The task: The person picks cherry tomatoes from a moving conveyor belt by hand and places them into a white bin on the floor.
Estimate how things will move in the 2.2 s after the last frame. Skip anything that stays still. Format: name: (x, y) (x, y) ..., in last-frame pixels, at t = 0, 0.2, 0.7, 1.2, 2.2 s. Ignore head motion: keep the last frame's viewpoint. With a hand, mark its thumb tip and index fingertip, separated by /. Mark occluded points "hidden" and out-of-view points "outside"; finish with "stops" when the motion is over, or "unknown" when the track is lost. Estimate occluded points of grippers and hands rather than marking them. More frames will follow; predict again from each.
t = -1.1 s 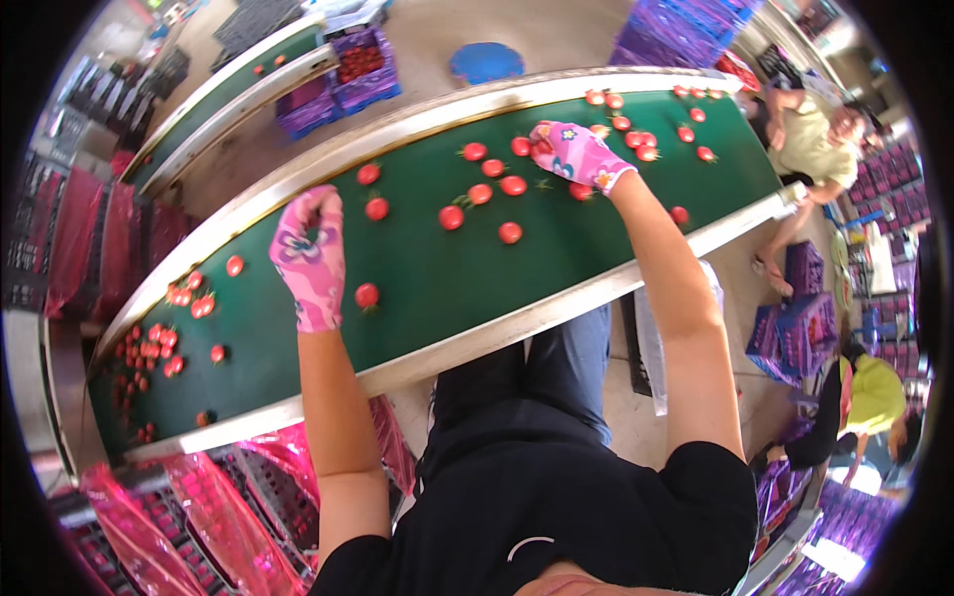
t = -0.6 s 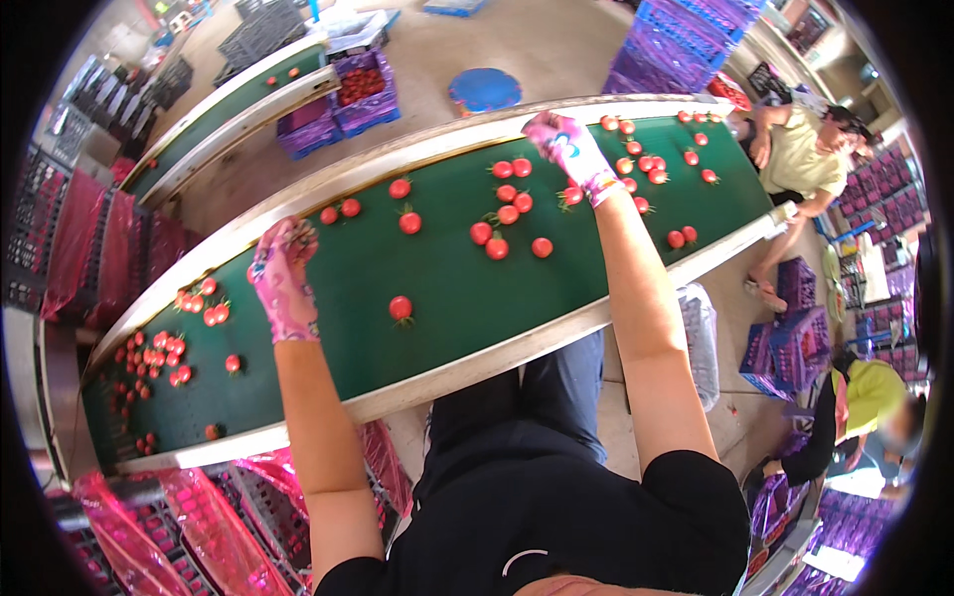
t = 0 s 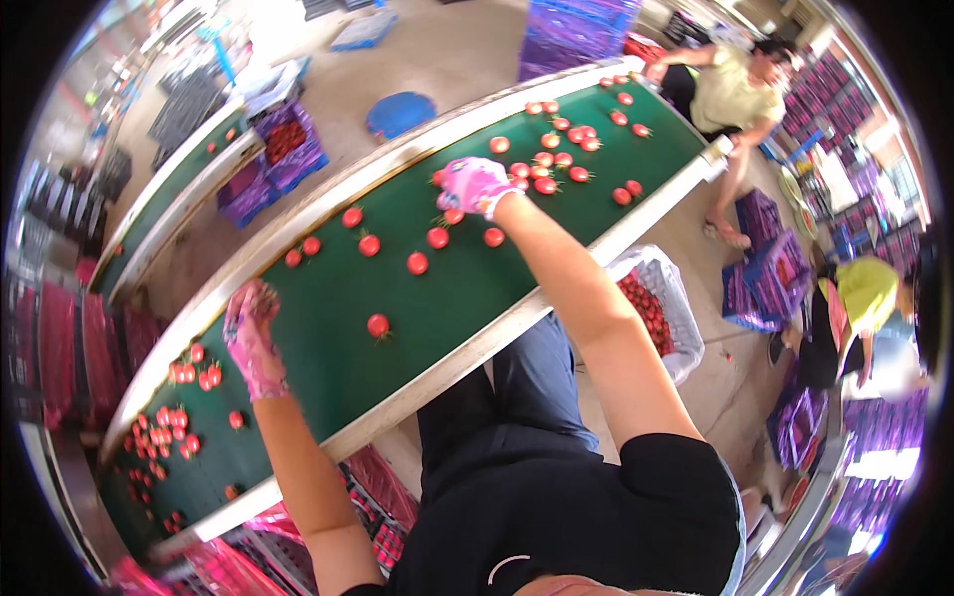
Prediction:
handful of red cherry tomatoes: (444, 180) (496, 185) (628, 337) hidden hidden
left hand: (247, 295)/(253, 285) (228, 308)/(233, 299) (445, 387)/(437, 351) (436, 380)/(432, 352) (328, 366)/(325, 347)
right hand: (441, 201)/(446, 192) (478, 195)/(469, 190) (638, 331)/(630, 337) (626, 277)/(616, 274) (411, 283)/(422, 260)

